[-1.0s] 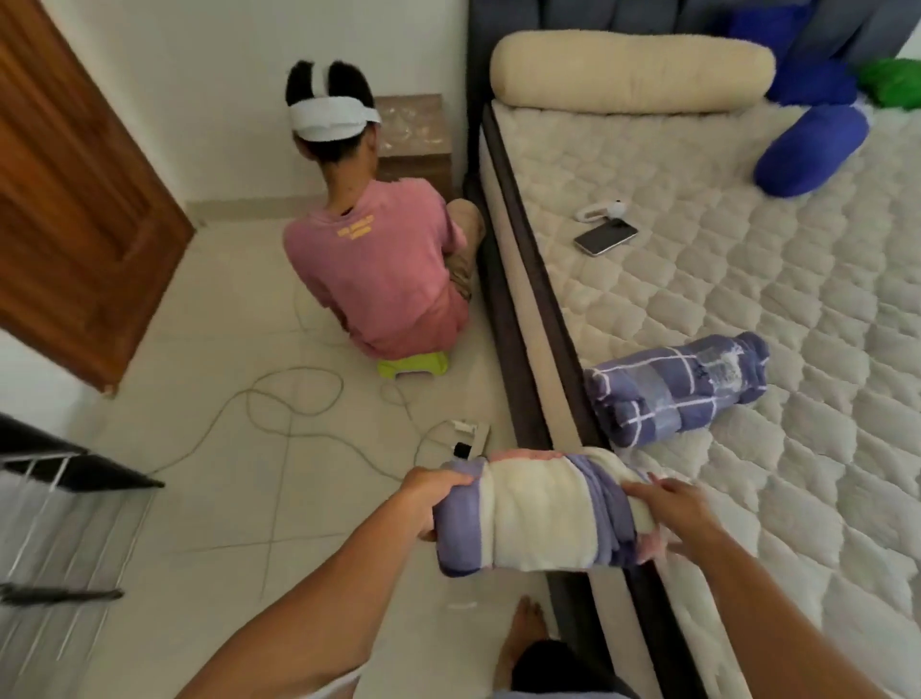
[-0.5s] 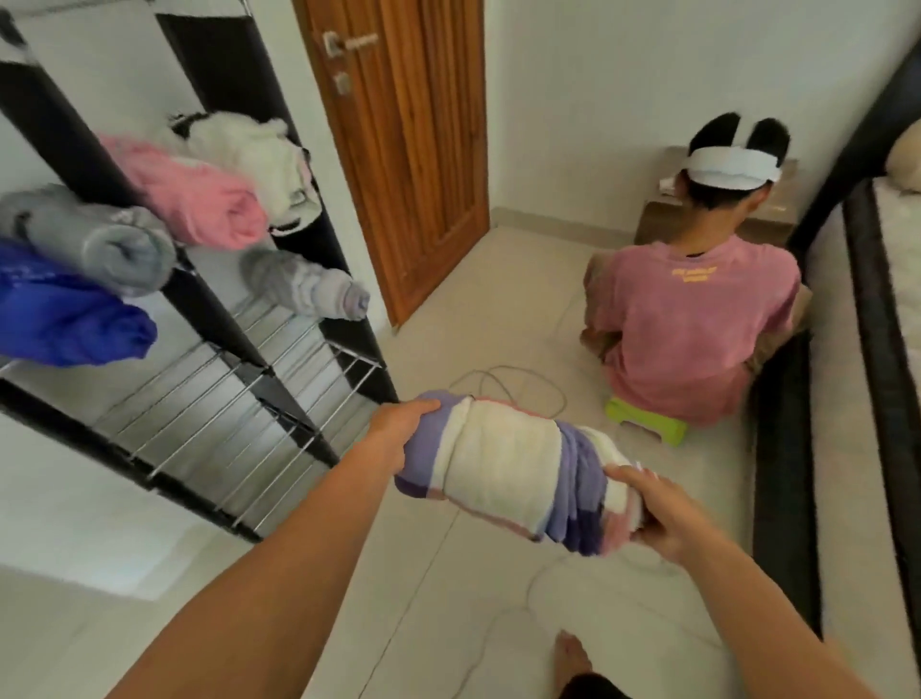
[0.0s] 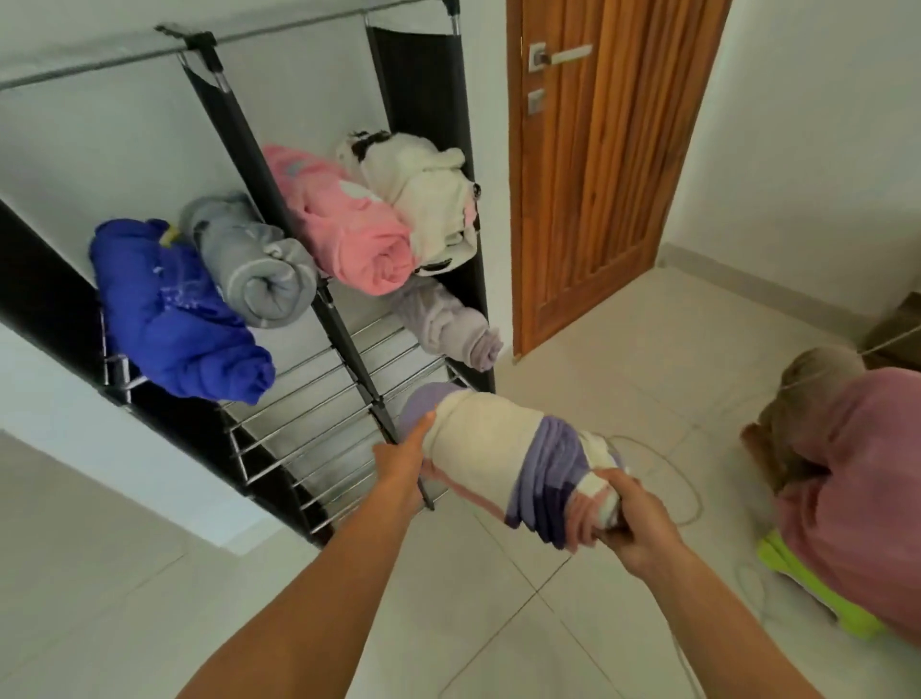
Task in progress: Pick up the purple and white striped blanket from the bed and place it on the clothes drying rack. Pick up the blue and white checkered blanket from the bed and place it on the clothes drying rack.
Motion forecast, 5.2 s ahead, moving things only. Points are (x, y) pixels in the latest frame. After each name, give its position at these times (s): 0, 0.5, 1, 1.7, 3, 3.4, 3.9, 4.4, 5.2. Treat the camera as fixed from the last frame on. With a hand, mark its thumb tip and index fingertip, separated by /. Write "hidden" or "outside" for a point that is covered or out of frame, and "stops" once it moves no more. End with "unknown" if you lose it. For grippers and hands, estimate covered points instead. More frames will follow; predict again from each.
purple and white striped rolled blanket: (511, 464) (438, 376) (409, 356) (394, 353) hidden hidden hidden hidden (398, 358)
left hand: (436, 414)/(398, 437) (431, 354)/(422, 367) (402, 340)/(391, 336) (428, 369)/(404, 363) outside unknown
right hand: (592, 478)/(589, 476) (490, 382)/(488, 387) (438, 359)/(426, 370) (461, 381)/(462, 384) unknown

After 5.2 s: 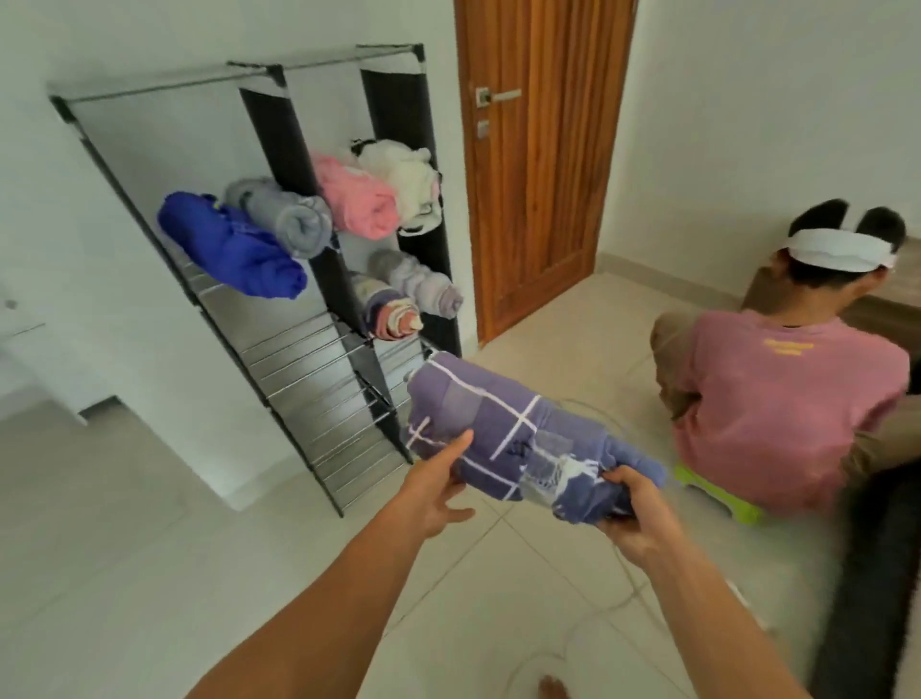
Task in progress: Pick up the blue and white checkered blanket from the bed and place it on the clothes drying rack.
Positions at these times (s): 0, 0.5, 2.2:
blue and white checkered rolled blanket: (521, 440) (405, 360) (330, 315)
left hand: (475, 436)/(471, 449) (379, 353)/(371, 368) (334, 324)/(326, 317)
right hand: (601, 480)/(597, 474) (455, 381)/(455, 378) (342, 346)/(342, 342)

